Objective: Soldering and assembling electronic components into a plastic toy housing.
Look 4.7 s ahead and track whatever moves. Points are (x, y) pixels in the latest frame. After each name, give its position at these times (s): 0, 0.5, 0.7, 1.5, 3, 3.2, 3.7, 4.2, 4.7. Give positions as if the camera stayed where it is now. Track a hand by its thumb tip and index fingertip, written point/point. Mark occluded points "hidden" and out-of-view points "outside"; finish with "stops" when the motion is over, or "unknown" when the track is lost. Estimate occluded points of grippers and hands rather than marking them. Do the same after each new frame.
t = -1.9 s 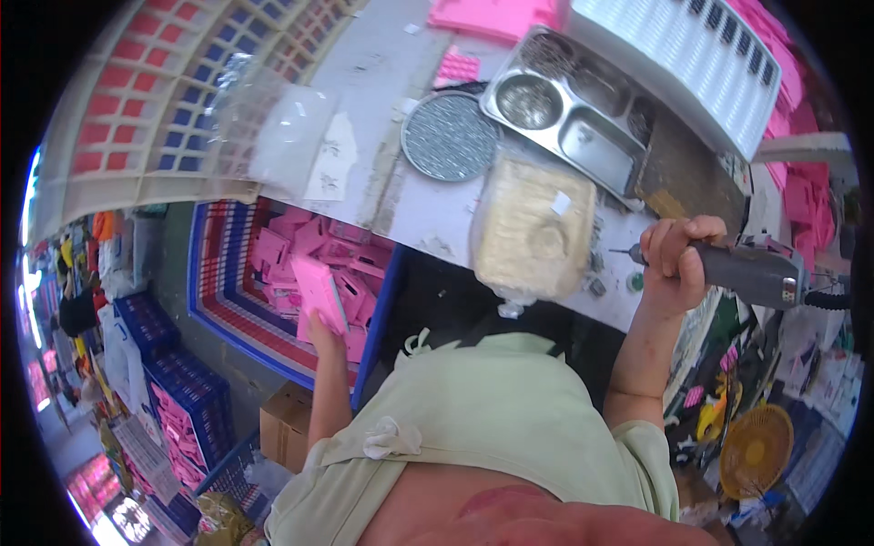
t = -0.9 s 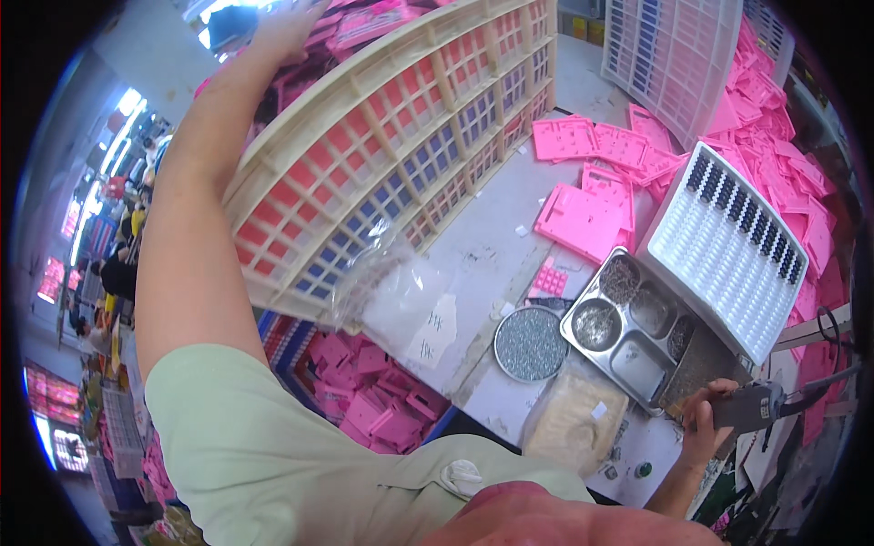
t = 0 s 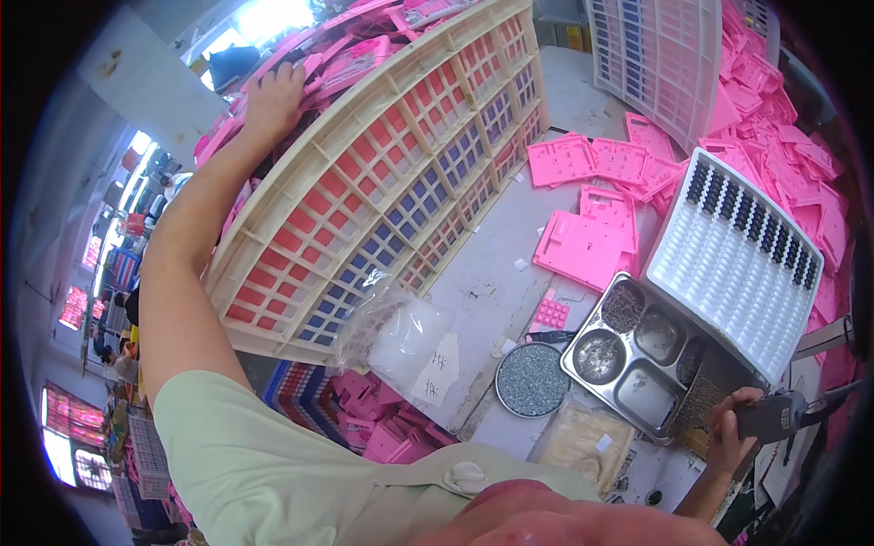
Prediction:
gray electric screwdriver: (766, 418) (761, 411) (765, 408) (762, 421) (779, 339) stops
pink toy housing with brown circuit board: hidden hidden hidden (236, 97) (547, 304) (549, 294) (582, 434) (576, 452) (579, 454)
stack of pink toy housings with keypad: hidden (280, 58) (263, 61) (204, 130) (467, 305) (473, 294) (471, 306) stops
left hand: (290, 96)/(295, 67) (277, 105)/(292, 45) (285, 101)/(288, 54) (238, 170)/(227, 133) (452, 342)/(459, 318) (464, 335)/(476, 309) (543, 457)/(544, 401) (544, 465)/(543, 423) (557, 518)/(571, 509)
right hand: (726, 414)/(738, 394) (722, 407)/(734, 387) (726, 406)/(738, 387) (722, 465)/(737, 442) (576, 304)/(564, 300) (566, 294)/(559, 291) (612, 450)/(606, 423) (593, 458)/(618, 463) (559, 541)/(561, 530)

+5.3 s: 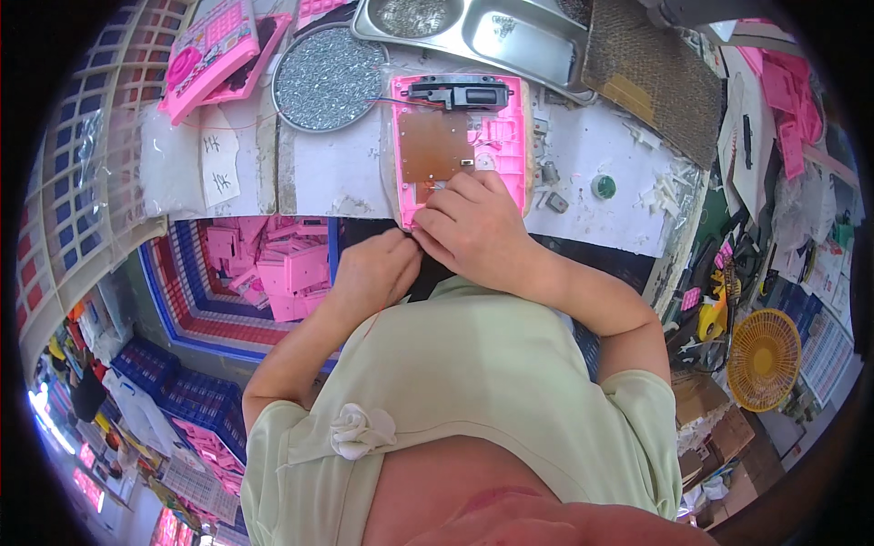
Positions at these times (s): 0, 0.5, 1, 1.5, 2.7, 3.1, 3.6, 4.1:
small round black speaker: hidden hidden hidden (711, 109) (488, 195) stops
white plastic latch piece: hidden hidden hidden hidden (635, 140) (653, 170) (628, 91) (550, 43)
left hand: (416, 257)/(409, 252) (405, 235)/(406, 222) (405, 236)/(403, 224) (408, 231)/(406, 219) (447, 86)/(447, 76) (496, 25)/(492, 15) (519, 39)/(513, 25) (501, 20)/(497, 46)
right hand: (424, 239)/(421, 218) (543, 147)/(544, 124) unknown

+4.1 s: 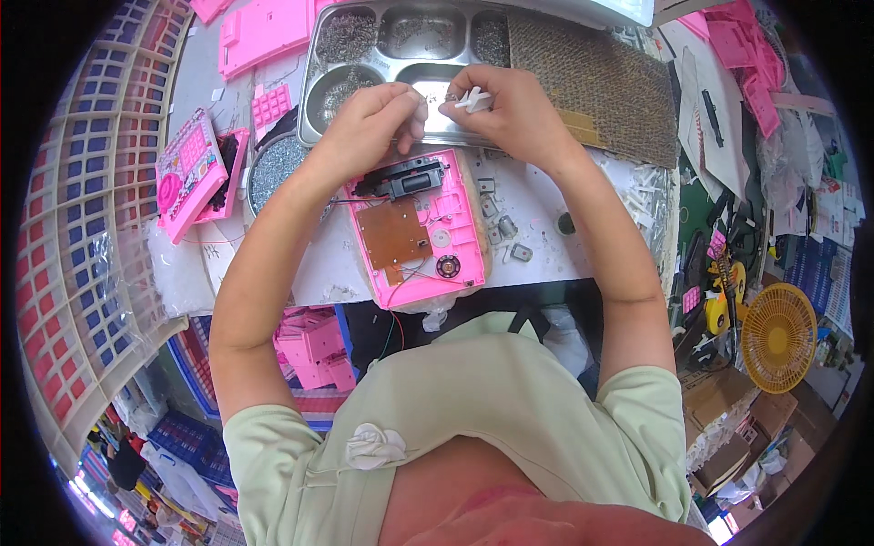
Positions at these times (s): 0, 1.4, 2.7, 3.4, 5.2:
white plastic latch piece: (472, 101) (482, 127) (496, 105) (500, 120) (503, 115)
left hand: (419, 97)/(424, 122) (439, 83)/(442, 105) (432, 116)/(434, 131) (425, 107)/(415, 139) (429, 35)/(422, 30)
right hand: (442, 109)/(455, 97) (464, 94)/(461, 91) (445, 113)/(454, 115) (445, 110)/(442, 100) (489, 99)/(481, 76)

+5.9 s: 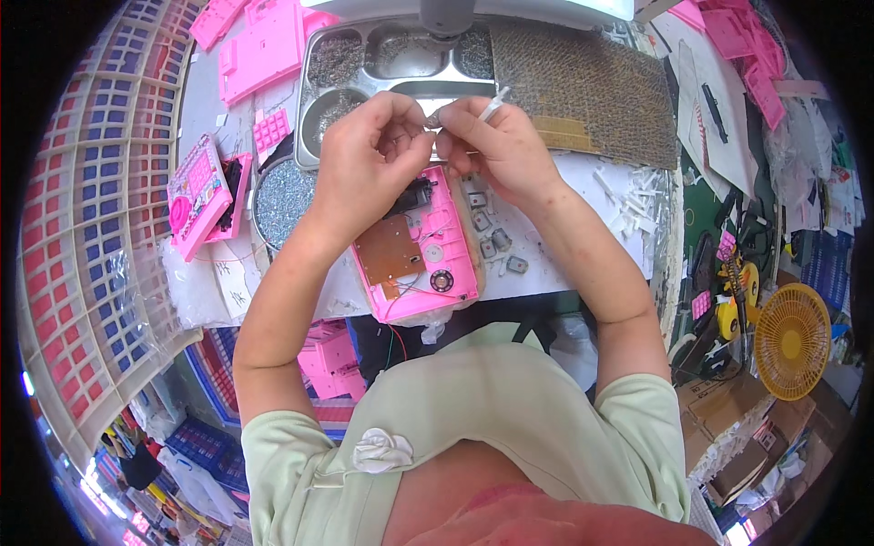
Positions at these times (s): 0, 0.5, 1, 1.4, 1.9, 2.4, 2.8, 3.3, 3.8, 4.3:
white plastic latch piece: (493, 105) (476, 151) (467, 285) (454, 298) (503, 265) (456, 250) (442, 251) (436, 253) (446, 253) (446, 253)
small metal coil spring: (432, 121) (438, 211) (444, 292) (434, 301) (481, 277) (434, 251) (428, 255) hidden hidden hidden
small gray metal solenoid: (516, 265) (516, 265) hidden hidden hidden hidden hidden hidden (515, 265) (525, 249)
left hand: (425, 135)/(416, 126) (396, 130)/(367, 168) (439, 300)/(433, 291) (434, 306)/(437, 293) (441, 244)/(439, 233) (403, 256)/(401, 251) (407, 256)/(405, 252) (400, 258)/(399, 254) (408, 267)/(411, 256) (512, 256)/(503, 256)
right hand: (444, 115)/(437, 135) (478, 153)/(467, 133) (477, 291)/(470, 281) (465, 309)/(451, 291) (513, 278)/(499, 250) (480, 257)/(468, 235) (468, 253)/(452, 238) (471, 261)/(462, 243) (530, 267)/(532, 247) (528, 270)/(532, 229)

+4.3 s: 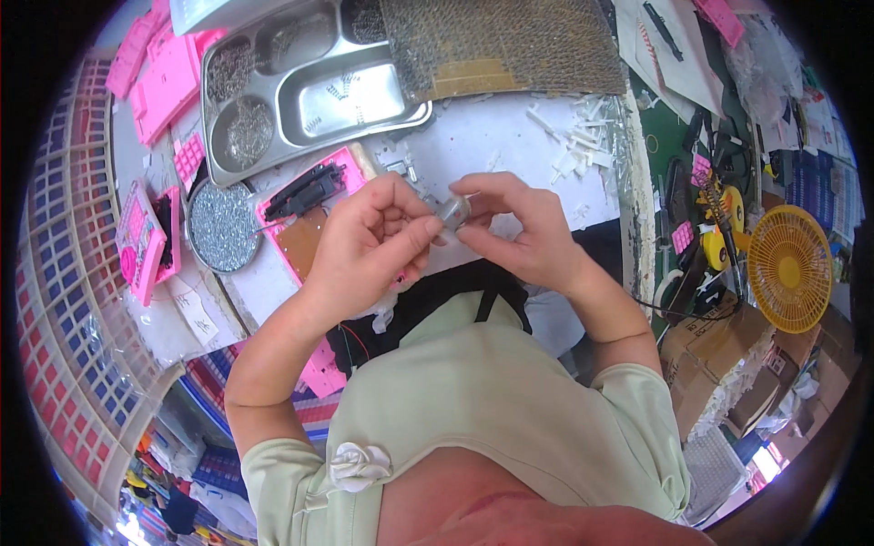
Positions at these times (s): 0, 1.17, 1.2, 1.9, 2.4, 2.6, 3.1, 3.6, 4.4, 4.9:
small gray metal solenoid: (453, 213) (553, 175) (554, 175) (514, 180) (513, 180) (513, 181) (424, 255) (408, 265) (383, 272) (365, 199)
left hand: (434, 225)/(427, 226) (463, 43)/(457, 35) (465, 38)/(460, 30) (421, 222)/(432, 209) (411, 282)/(417, 264) (407, 285)/(412, 272) (404, 282)/(392, 255) (393, 281)/(383, 267) (369, 280)/(351, 273) (306, 236)/(274, 216)
right hand: (462, 235)/(455, 189) (546, 204)/(555, 151) (546, 204)/(555, 151) (520, 194)/(512, 164) (521, 193)/(508, 164) (519, 193)/(506, 163) (432, 276)/(405, 236) (420, 273)/(400, 245) (407, 280)/(377, 267) (376, 207)/(365, 183)

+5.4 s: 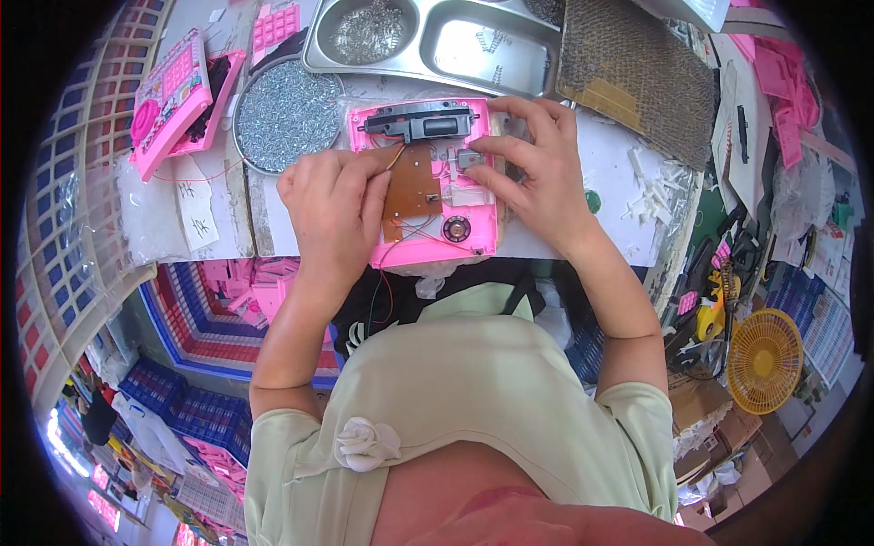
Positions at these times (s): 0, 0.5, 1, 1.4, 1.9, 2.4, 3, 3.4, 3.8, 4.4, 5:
black-handled soldering iron: (739, 325) (739, 325) (739, 325) (739, 325) (739, 325) (716, 349) (590, 244) (579, 241) stops
left hand: (382, 175)/(377, 166) (402, 189)/(395, 177) (380, 210)/(364, 178) (454, 169)/(462, 152) (443, 161)/(452, 151) (452, 170)/(458, 161) stops
right hand: (476, 171)/(482, 146) (444, 179)/(429, 157) (445, 169)/(434, 153) (481, 164)/(479, 152) (719, 300)/(713, 295) (728, 367)/(728, 357) (535, 239)/(558, 223) (526, 236)/(545, 219) stops

